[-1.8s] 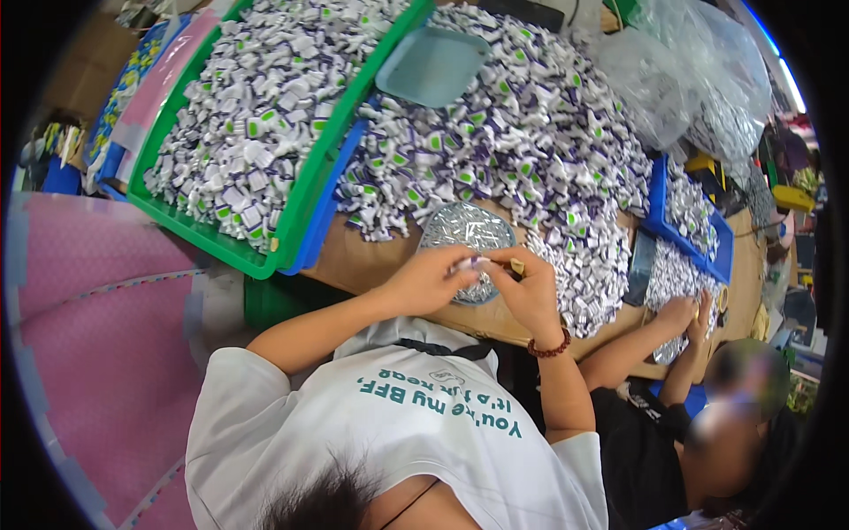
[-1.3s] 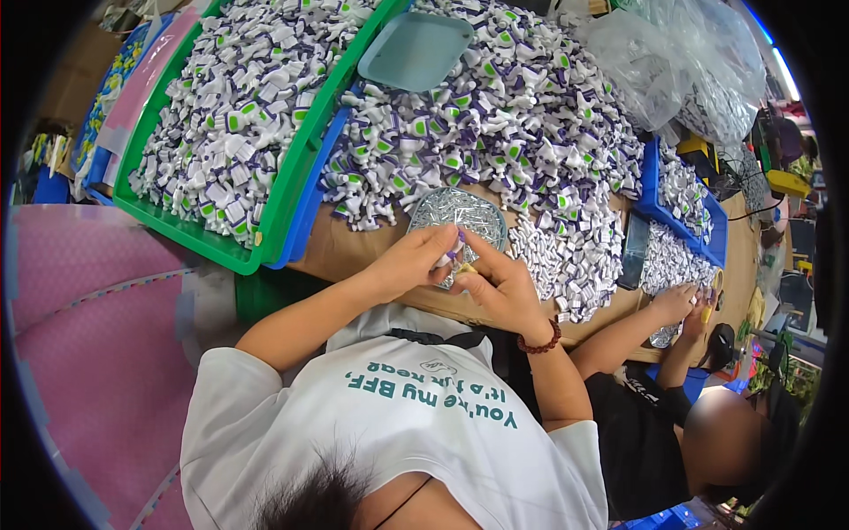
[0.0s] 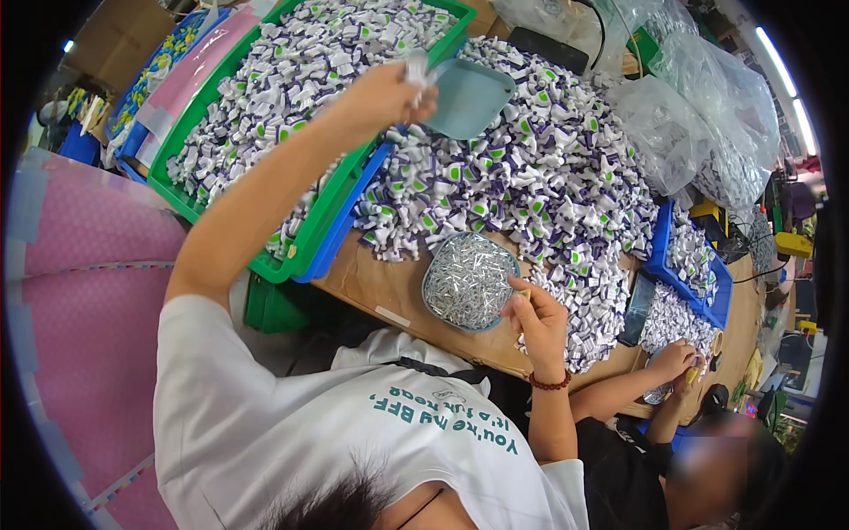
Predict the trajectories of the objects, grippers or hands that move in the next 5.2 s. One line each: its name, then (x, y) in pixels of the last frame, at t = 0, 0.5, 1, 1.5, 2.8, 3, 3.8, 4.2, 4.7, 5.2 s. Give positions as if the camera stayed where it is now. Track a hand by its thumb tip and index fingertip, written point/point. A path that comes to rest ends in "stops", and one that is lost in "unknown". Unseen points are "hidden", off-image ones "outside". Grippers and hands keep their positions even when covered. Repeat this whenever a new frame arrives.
small yellow-handled tool: (525, 294) (538, 297) (505, 315) (478, 299) (510, 298) (523, 299) (530, 301) (535, 307) (528, 313) (518, 317)
white and purple plastic toy body: hidden hidden hidden hidden (478, 277) (481, 276) (477, 284) (487, 293) stops
left hand: (426, 92)/(432, 87) (449, 18)/(440, 18) (472, 43)/(471, 40) (533, 219)/(542, 213) (480, 285)/(488, 271) (484, 284)/(495, 270) (477, 285)/(481, 277) (485, 289)/(490, 288) (483, 292)/(490, 295) (485, 307)/(497, 291)
right hand: (514, 301)/(509, 283) (534, 302)/(527, 291) (495, 314)/(496, 299) (481, 304)/(482, 300) (489, 292)/(492, 284) (495, 289)/(497, 278) (527, 300)/(530, 296) (510, 305)/(508, 296) (504, 311)/(504, 302) (503, 314)/(503, 305)

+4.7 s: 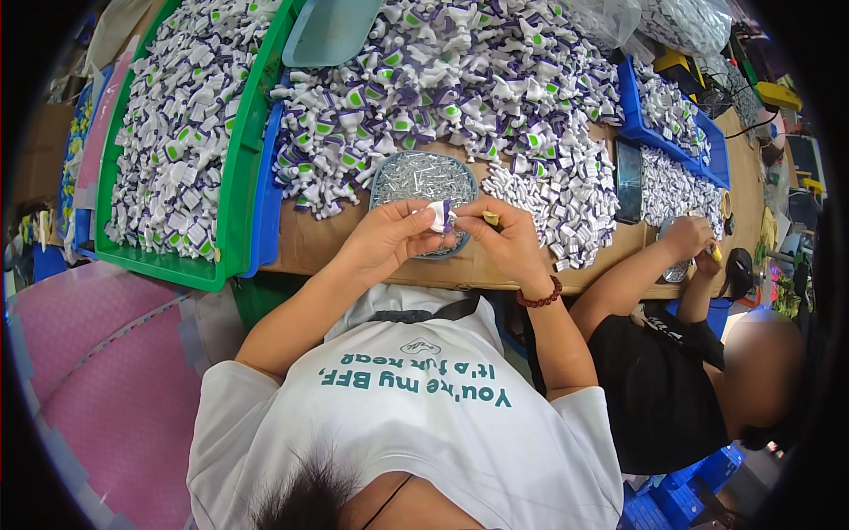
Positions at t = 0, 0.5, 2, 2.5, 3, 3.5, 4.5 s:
small yellow-handled tool: (491, 219) (481, 227) (514, 184) (502, 195) (495, 207) (482, 209) (435, 240)
white and purple plastic toy body: (439, 216) (435, 216) (429, 201) (427, 204) (431, 210) (426, 212) (422, 232)
small white plastic toy piece: hidden hidden (471, 182) (456, 193) (453, 204) hidden hidden
left hand: (429, 211)/(440, 213) (437, 227)/(444, 206) (424, 199)/(435, 191) (421, 202)/(432, 193) (423, 206)/(433, 199) (431, 224)/(432, 206) (418, 208)/(431, 237)
right hand: (463, 225)/(459, 215) (462, 229)/(458, 219) (474, 189)/(475, 174) (464, 200)/(463, 186) (459, 215)/(457, 203) (452, 213)/(450, 206) (425, 254)/(419, 201)

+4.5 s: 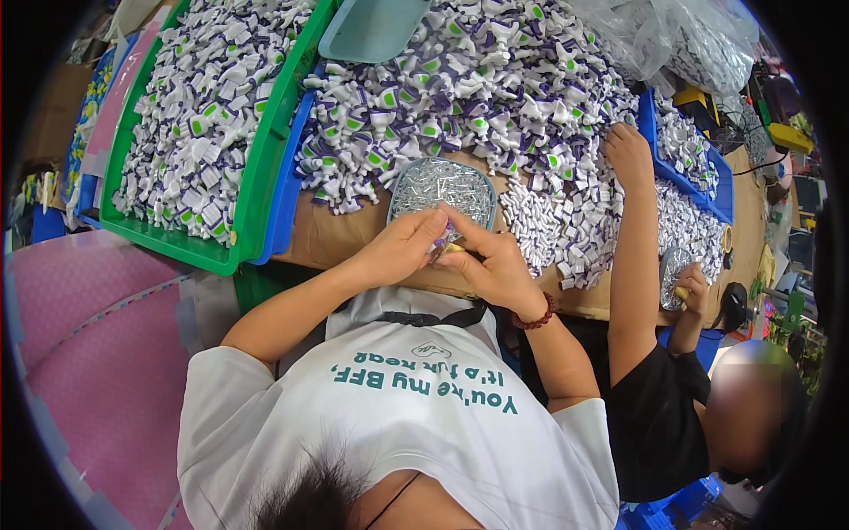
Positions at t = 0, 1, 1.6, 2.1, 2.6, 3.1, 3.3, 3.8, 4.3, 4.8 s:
small yellow-handled tool: (455, 248) (478, 211) (455, 228) (450, 230) (463, 224) (496, 213) (513, 224) (527, 225) (507, 219) (498, 224)
white and purple plastic toy body: hidden hidden hidden hidden hidden hidden (477, 90) (484, 76) (450, 182) (443, 200)
left hand: (443, 215)/(450, 244) (300, 76)/(347, 65) (424, 127)/(427, 110) (474, 95)/(484, 77) (460, 53)/(456, 45) (458, 115)/(478, 94) (460, 112)/(479, 96) (479, 96)/(492, 81) (443, 170)/(449, 165) (447, 206)/(450, 188)
right hand: (444, 261)/(444, 208) (464, 223)/(458, 201) (459, 236)/(459, 229) (455, 233)/(454, 225) (458, 228)/(456, 220) (474, 214)/(471, 205) (483, 220)/(480, 206) (496, 213)/(486, 207) (467, 210)/(468, 202) (463, 217)/(466, 209)

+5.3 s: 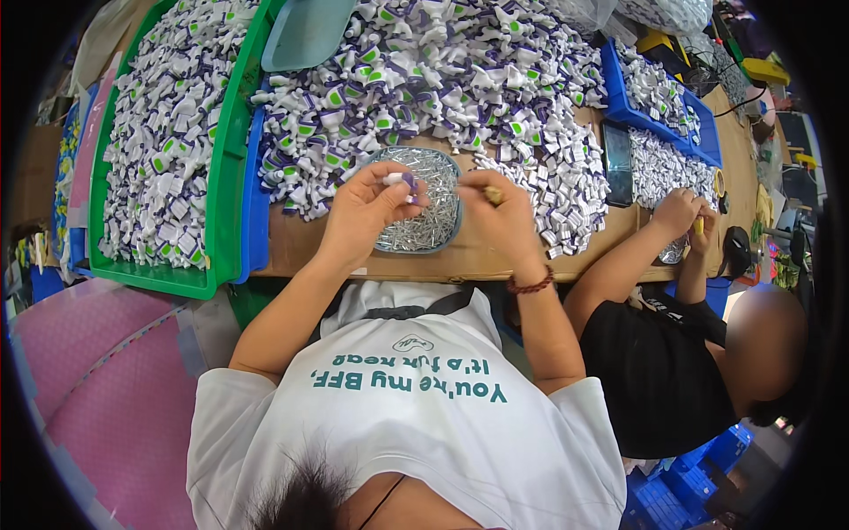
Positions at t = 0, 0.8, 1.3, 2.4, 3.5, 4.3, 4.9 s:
small yellow-handled tool: (494, 195) (526, 188) (509, 192) (484, 218) (460, 237) (539, 169) (496, 191)
white and purple plastic toy body: (402, 183) (406, 193) (426, 204) (430, 209) (428, 212) (418, 205) (421, 202)
small white plastic peg: hidden hidden (487, 190) (444, 209) (441, 215) (440, 209) hidden
left hand: (402, 186)/(408, 173) (405, 194)/(409, 183) (426, 204)/(432, 196) (420, 202)/(432, 206) (434, 225)/(439, 212) (419, 205)/(424, 193) (420, 203)/(427, 195)
right hand: (468, 193)/(468, 182) (521, 196)/(524, 185) (487, 200)/(486, 192) (459, 217)/(452, 208) (463, 229)/(449, 211) (546, 173)/(544, 162) (453, 188)/(455, 182)

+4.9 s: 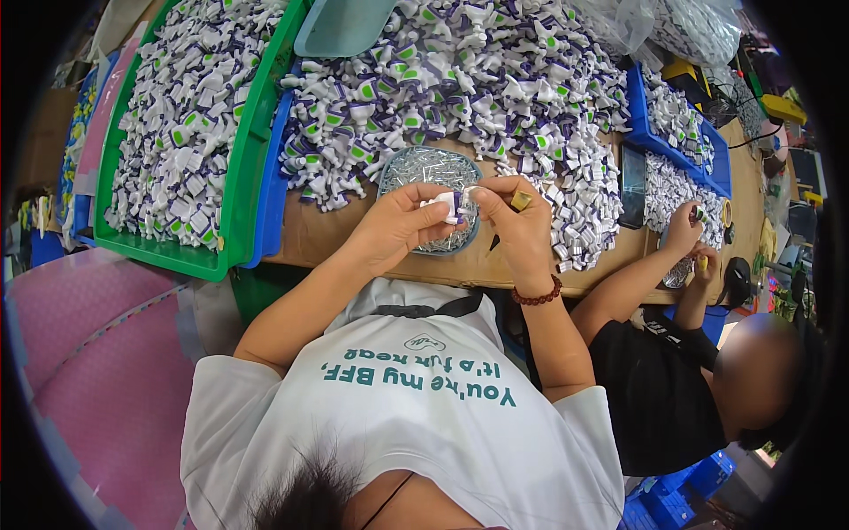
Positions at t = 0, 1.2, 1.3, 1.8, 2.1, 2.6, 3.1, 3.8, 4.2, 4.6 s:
small yellow-handled tool: (520, 201) (504, 222) (503, 221) (499, 220) (493, 227) (454, 226) (448, 236) (447, 252) (437, 252) (469, 202)
white and purple plastic toy body: (444, 205) (439, 212) (441, 209) (445, 208) (443, 223) (424, 197) (437, 207) (434, 223) (424, 237) (432, 211)
small white plastic toy piece: (471, 193) (462, 210) (463, 209) (462, 205) (455, 216) hidden hidden hidden hidden hidden
left hand: (444, 206)/(450, 199) (444, 215)/(446, 205) (447, 219)/(447, 208) (448, 222)/(444, 220) (453, 236)/(442, 240) (419, 185)/(437, 203) (433, 199)/(447, 219) (428, 215)/(450, 234) (422, 231)/(440, 248) (430, 216)/(444, 226)
right hand: (478, 195)/(480, 189) (464, 221)/(468, 216) (465, 219)/(468, 216) (469, 214)/(468, 205) (462, 224)/(459, 213) (455, 236)/(450, 179) (442, 252)/(437, 188) (442, 267)/(433, 203) (433, 264)/(419, 219) (447, 227)/(436, 199)

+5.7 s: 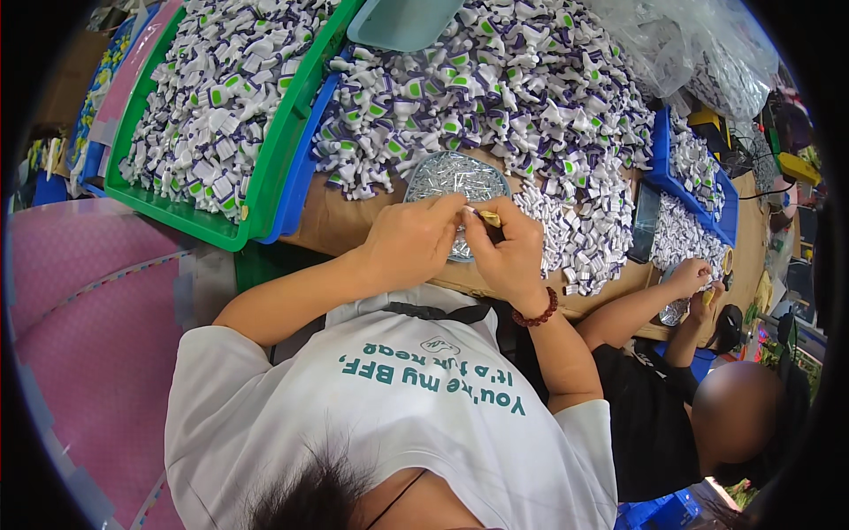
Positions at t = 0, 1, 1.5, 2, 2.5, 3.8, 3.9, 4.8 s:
small yellow-handled tool: (490, 217) (468, 238) (456, 242) (477, 212) (473, 214) (503, 213) (494, 215) hidden
white and purple plastic toy body: (467, 212) (457, 226) (448, 230) (443, 201) (457, 206) (257, 20) hidden hidden
left hand: (450, 223)/(460, 205) (456, 203)/(466, 232) (446, 213)/(452, 247) (436, 183)/(456, 217) (453, 195)/(464, 213) (279, 65)/(307, 51) (293, 75)/(318, 60) (470, 102)/(485, 81)
right hand: (467, 219)/(473, 219) (460, 247)/(463, 191) (451, 248)/(447, 205) (469, 228)/(460, 194) (470, 230)/(465, 196) (484, 220)/(478, 201) (479, 225)/(474, 209) (471, 228)/(473, 221)

